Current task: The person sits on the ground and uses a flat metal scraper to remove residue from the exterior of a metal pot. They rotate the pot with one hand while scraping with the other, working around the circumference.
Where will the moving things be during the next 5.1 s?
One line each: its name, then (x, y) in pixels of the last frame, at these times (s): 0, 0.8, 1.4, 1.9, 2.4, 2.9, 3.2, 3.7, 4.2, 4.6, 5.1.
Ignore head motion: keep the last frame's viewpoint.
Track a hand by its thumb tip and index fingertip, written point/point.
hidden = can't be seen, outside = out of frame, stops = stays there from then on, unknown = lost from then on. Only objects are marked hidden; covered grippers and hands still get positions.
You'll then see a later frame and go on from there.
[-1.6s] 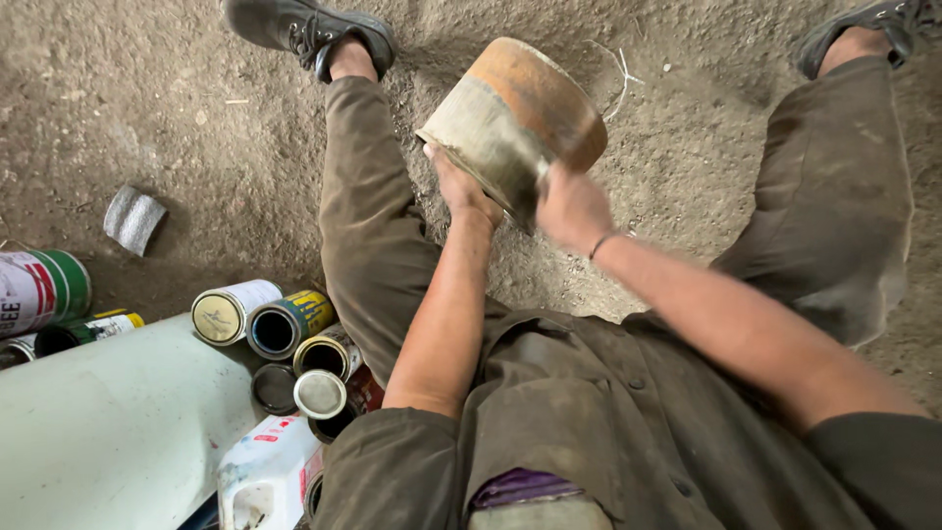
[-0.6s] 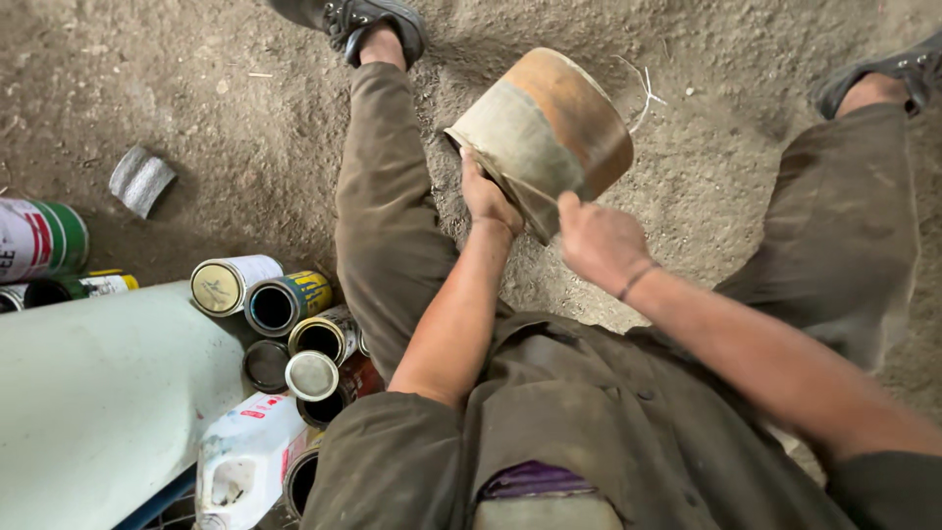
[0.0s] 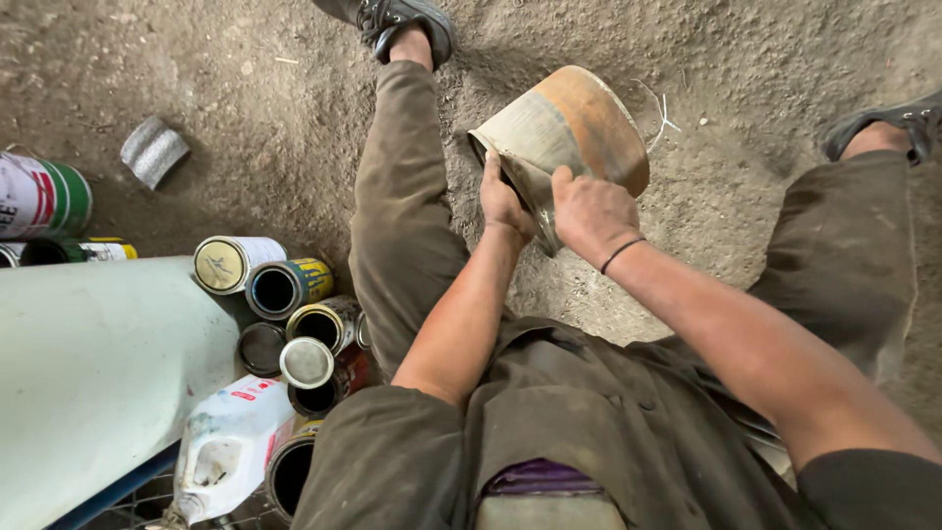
rusty orange and grey metal pot: (564, 152) (567, 154) (572, 159) (569, 155) (560, 154) (560, 156) (559, 156) (558, 156) (551, 152) (554, 187) (556, 201)
flat metal scraper with dark handle: (548, 175) (564, 191) (556, 181) (557, 204) (548, 175) (550, 213) (549, 213) (597, 192) (619, 185) (674, 164) (612, 190)
left hand: (487, 149)/(517, 143) (500, 162)/(523, 155) (510, 159)/(531, 152) (502, 150)/(521, 155) (489, 148)/(514, 151) (488, 152)/(520, 150) (485, 150)/(517, 145) (484, 152)/(517, 147) (489, 158)/(510, 157) (499, 154)/(517, 177) (483, 146)/(521, 164)
right hand: (571, 193)/(574, 192) (591, 209)/(596, 208) (577, 194)/(584, 194) (586, 221)/(589, 223) (567, 194)/(571, 193) (576, 216)/(580, 210) (577, 222)/(578, 214) (603, 211)/(608, 195) (618, 212)/(609, 218) (662, 194)/(649, 194) (619, 218)/(633, 182)

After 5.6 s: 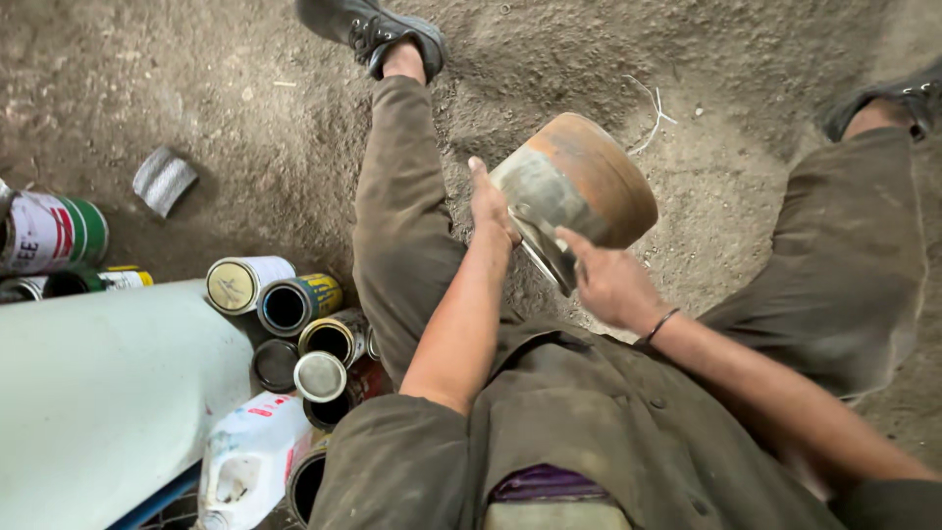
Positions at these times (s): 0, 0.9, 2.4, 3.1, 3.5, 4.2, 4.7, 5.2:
flat metal scraper with dark handle: (553, 240) (593, 191) (538, 240) (569, 191) (538, 222) (543, 188) (532, 191) (524, 207)
left hand: (474, 159)/(523, 162) (471, 138)/(508, 149) (464, 147)/(510, 153) (464, 151)/(514, 153) (462, 155)/(511, 157) (469, 153)/(523, 152) stops
right hand: (580, 255)/(564, 214) (600, 234)/(601, 199) (555, 255)/(550, 214) (569, 227)/(575, 192) (554, 239)/(549, 203) (552, 224)/(552, 192) (545, 225)/(542, 208) (542, 229)/(534, 196)

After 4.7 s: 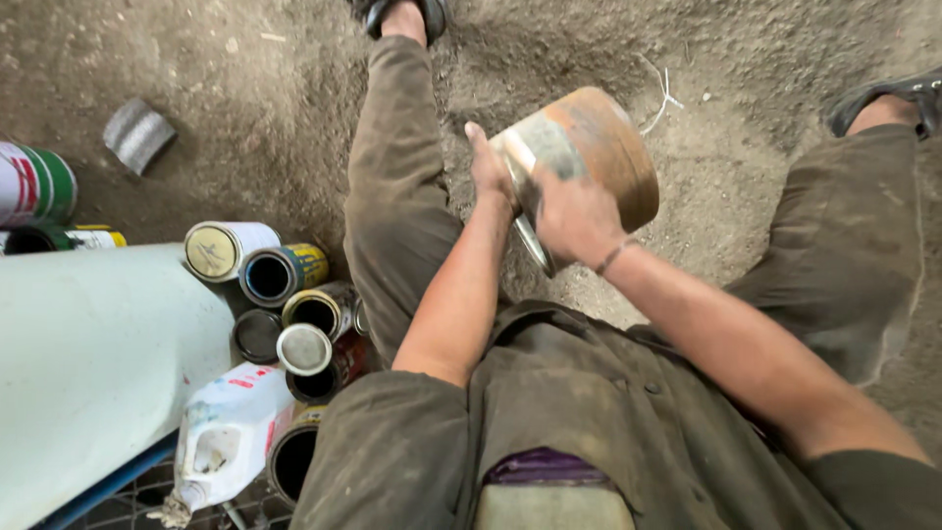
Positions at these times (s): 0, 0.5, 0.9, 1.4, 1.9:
flat metal scraper with dark handle: (531, 169) (522, 185) (536, 173) (518, 171) (548, 216)
left hand: (467, 127)/(518, 134) (469, 124)/(518, 132) (467, 124)/(514, 137) (458, 122)/(508, 124) (455, 118)/(493, 122)
right hand: (543, 206)/(541, 188) (540, 210)/(533, 175) (543, 207)/(540, 172) (533, 203)/(529, 166) (579, 249)/(557, 202)

